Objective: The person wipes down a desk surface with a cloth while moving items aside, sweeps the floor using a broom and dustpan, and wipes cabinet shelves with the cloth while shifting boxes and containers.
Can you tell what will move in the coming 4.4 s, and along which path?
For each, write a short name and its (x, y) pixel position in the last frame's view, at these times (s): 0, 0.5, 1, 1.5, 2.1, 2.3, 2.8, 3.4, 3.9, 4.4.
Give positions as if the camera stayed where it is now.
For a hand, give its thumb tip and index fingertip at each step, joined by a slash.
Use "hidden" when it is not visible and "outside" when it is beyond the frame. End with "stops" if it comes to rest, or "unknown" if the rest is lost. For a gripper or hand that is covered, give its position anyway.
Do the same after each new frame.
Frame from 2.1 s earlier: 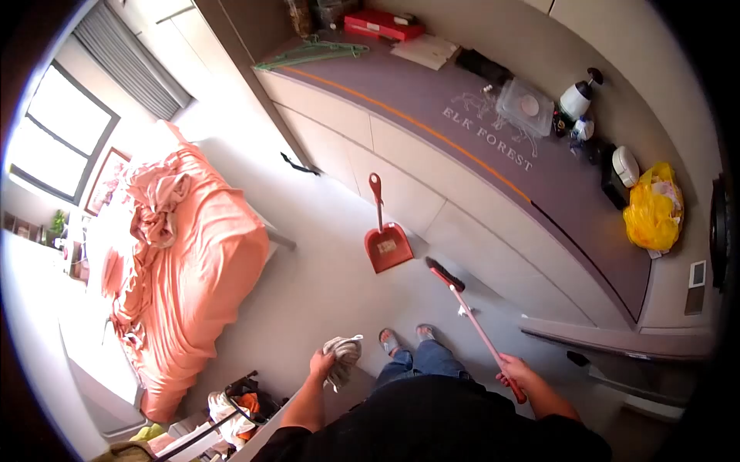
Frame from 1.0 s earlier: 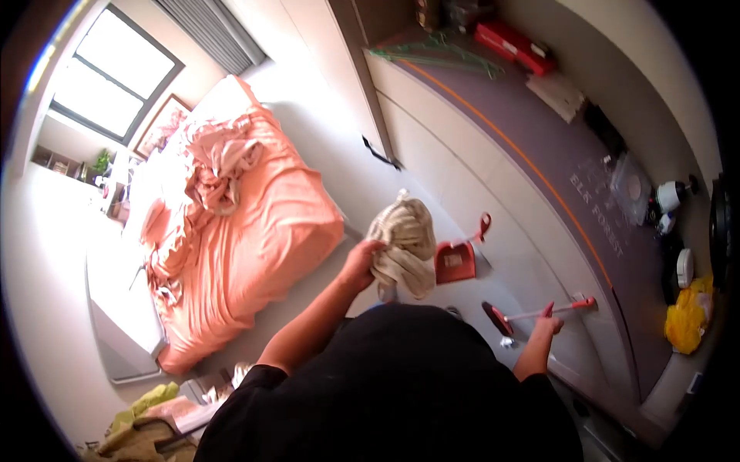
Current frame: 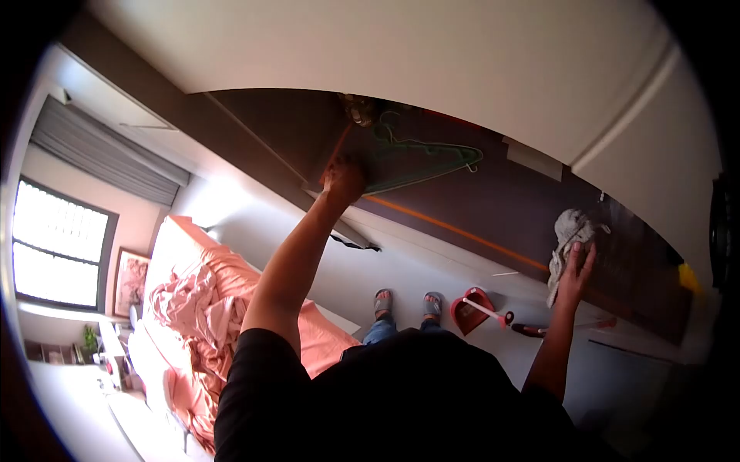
off-white cleaning cloth: (571, 240) (501, 192) (506, 190) (335, 161) (520, 202) (486, 201) (532, 233) (585, 282) (546, 253) (525, 246)
pair of green clothes hangers: (416, 159) (415, 181) (407, 190) (285, 302) (324, 257) (370, 199) (375, 182) (377, 195) (382, 196) (382, 196)
left hand: (358, 177)/(354, 163) (372, 198)/(364, 187) (363, 209)/(360, 201) (258, 291)/(261, 284) (290, 250)/(294, 248) (311, 198)/(315, 197) (316, 193)/(313, 182) (367, 181)/(362, 160) (455, 142)/(492, 122) (448, 135)/(468, 112)
right hand: (579, 243)/(592, 240) (497, 188)/(520, 188) (513, 179)/(532, 185) (329, 169)/(328, 156) (504, 220)/(508, 214) (493, 217)/(500, 205) (518, 249)/(527, 231) (577, 287)/(591, 280) (535, 259)/(552, 251) (512, 253)/(532, 244)

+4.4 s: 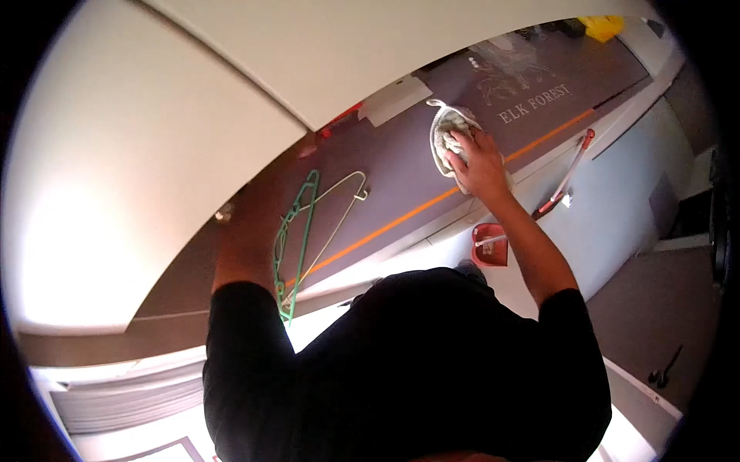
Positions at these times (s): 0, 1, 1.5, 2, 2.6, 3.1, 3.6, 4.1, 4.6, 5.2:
off-white cleaning cloth: (453, 139) (499, 111) (491, 118) (402, 111) (566, 101) (562, 103) stops
flat white cardboard piece: (393, 100) (429, 140) (438, 157) (368, 174) (340, 125) (329, 107) hidden hidden hidden (341, 123)
flat black pouch: (438, 56) (438, 56) (438, 56) (438, 56) (438, 56) (438, 56) hidden hidden hidden (418, 81)
left hand: (321, 133)/(316, 102) (469, 199)/(431, 156) (458, 209)/(445, 174) (334, 198)/(347, 161) (307, 111)/(306, 89) (310, 126)/(305, 106) (383, 111)/(370, 84) (422, 62)/(415, 53) (409, 68)/(407, 54) (391, 79)/(382, 73)
right hand: (450, 154)/(456, 132) (500, 108)/(507, 100) (492, 130)/(491, 108) (377, 88)/(379, 71) (562, 109)/(570, 92) (554, 107)/(565, 91) stops

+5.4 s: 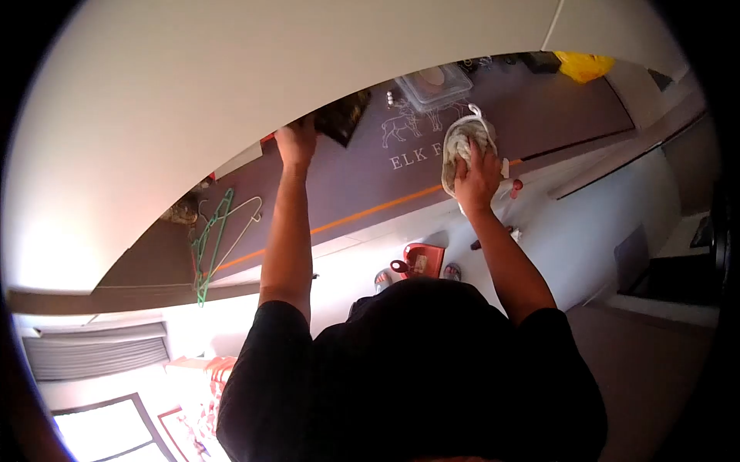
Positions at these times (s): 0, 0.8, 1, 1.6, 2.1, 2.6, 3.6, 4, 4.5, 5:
off-white cleaning cloth: (467, 148) (316, 161) (303, 153) (427, 148) (490, 131) stops
flat black pouch: (342, 117) (285, 203) (284, 202) (282, 161) hidden hidden hidden hidden (321, 116) (321, 116)
clear plastic container: (435, 87) (435, 87) (435, 87) (435, 87) (435, 87) (435, 87) (430, 101) (426, 95) (418, 82) (431, 84)
left hand: (308, 112)/(302, 109) (280, 231)/(275, 229) (282, 232)/(276, 229) (266, 168)/(262, 164) (312, 104)/(295, 96) (395, 98)/(388, 89) (415, 75)/(402, 69) (383, 65)/(369, 54) (377, 81)/(372, 78) (395, 81)/(379, 63)
right hand: (459, 158)/(471, 138) (316, 154)/(310, 138) (294, 132)/(293, 122) (428, 160)/(436, 145) (484, 136)/(500, 120) stops

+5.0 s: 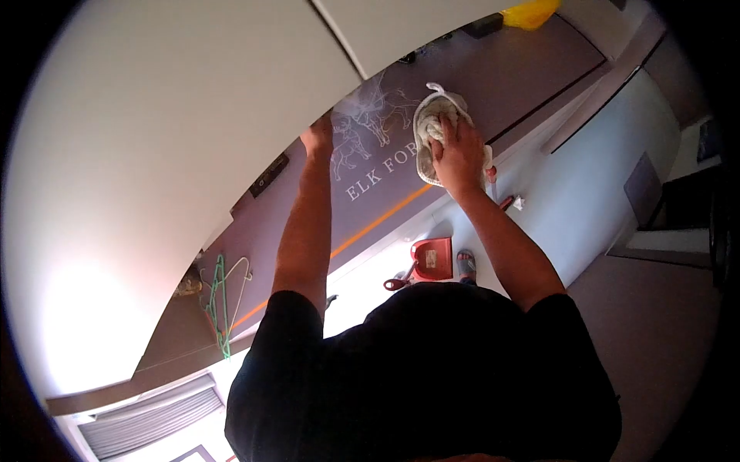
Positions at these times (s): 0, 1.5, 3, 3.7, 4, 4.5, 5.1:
off-white cleaning cloth: (442, 129) (433, 134) (437, 129) (353, 137) (469, 95) (466, 95) (460, 94)
left hand: (330, 108)/(308, 96) (213, 197)/(209, 199) (366, 138)/(366, 129) (279, 215)/(277, 215) (269, 202)/(268, 204) stops
right hand: (435, 140)/(444, 115) (431, 139)/(437, 116) (435, 136)/(446, 120) (347, 113)/(357, 90) (461, 96)/(476, 79) (356, 81)/(358, 71) (453, 50)/(457, 50)

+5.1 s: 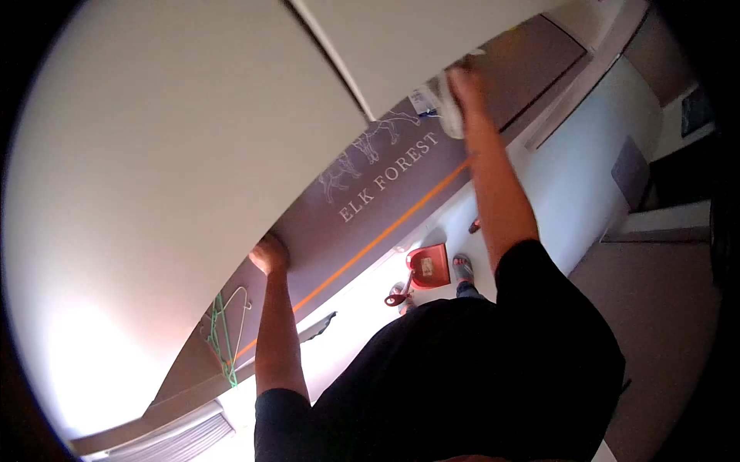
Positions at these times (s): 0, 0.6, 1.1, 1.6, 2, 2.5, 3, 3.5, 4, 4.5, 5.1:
off-white cleaning cloth: (451, 102) (374, 112) (515, 90) (319, 199) (522, 79) (489, 118) (493, 115) (492, 114) (489, 115) stops
small white paper tag: (422, 103) (422, 103) (551, 112) (514, 217) (514, 217) (514, 217) (514, 217) (514, 217) hidden hidden hidden
left hand: (263, 229)/(260, 230) (259, 224)/(249, 224) (261, 229)/(259, 231) (260, 233)/(256, 233) (261, 231)/(259, 232) (260, 233)/(256, 232) (273, 226)/(270, 222) (418, 74)/(406, 62) (390, 66)/(379, 63) (300, 168)/(275, 162) (368, 41)/(345, 49)
right hand: (441, 56)/(444, 56) (356, 120)/(370, 94) (509, 95)/(526, 79) (311, 214)/(298, 197) (520, 94)/(522, 74) (477, 122)/(480, 100) (481, 120)/(485, 101) (481, 121)/(483, 97) (477, 121)/(481, 97) (480, 120)/(485, 96) (483, 119)/(489, 99)

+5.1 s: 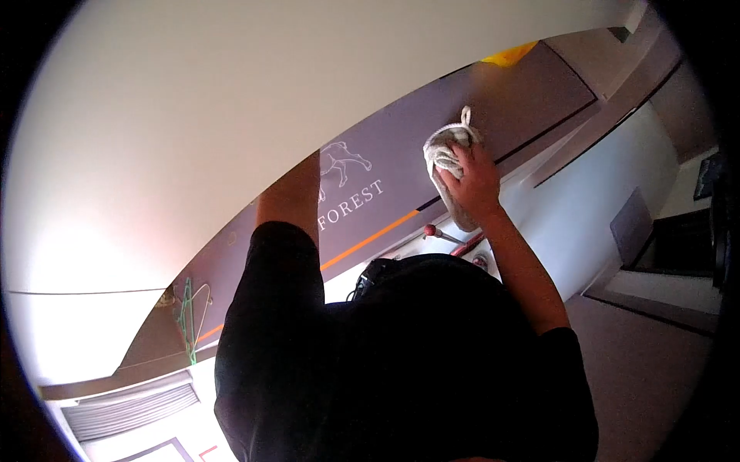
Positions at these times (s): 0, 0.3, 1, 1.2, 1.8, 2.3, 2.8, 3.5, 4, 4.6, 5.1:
off-white cleaning cloth: (450, 159) (452, 157) (451, 158) (450, 160) (451, 157) (452, 157) (452, 155) (453, 155) (473, 155) (483, 119) (471, 107)
black electric hair clipper: hidden hidden hidden hidden hidden hidden hidden hidden (417, 140) (416, 156) (388, 152)
left hand: (342, 66)/(323, 71) (275, 111)/(249, 120) (379, 100)/(335, 83) (391, 89)/(357, 86) (304, 114)/(279, 117) (318, 97)/(291, 100) (334, 85)/(310, 82) (394, 67)/(408, 50) (409, 162)/(393, 133) (403, 176)/(389, 154) (382, 173)/(375, 173)
right hand: (442, 170)/(454, 148) (445, 168)/(455, 145) (443, 169)/(453, 146) (442, 169)/(453, 144) (443, 170)/(452, 146) (445, 169)/(454, 145) (447, 171)/(457, 146) (447, 172)/(456, 147) (469, 144)/(482, 127) (472, 90)/(482, 79) (456, 85)/(465, 78)

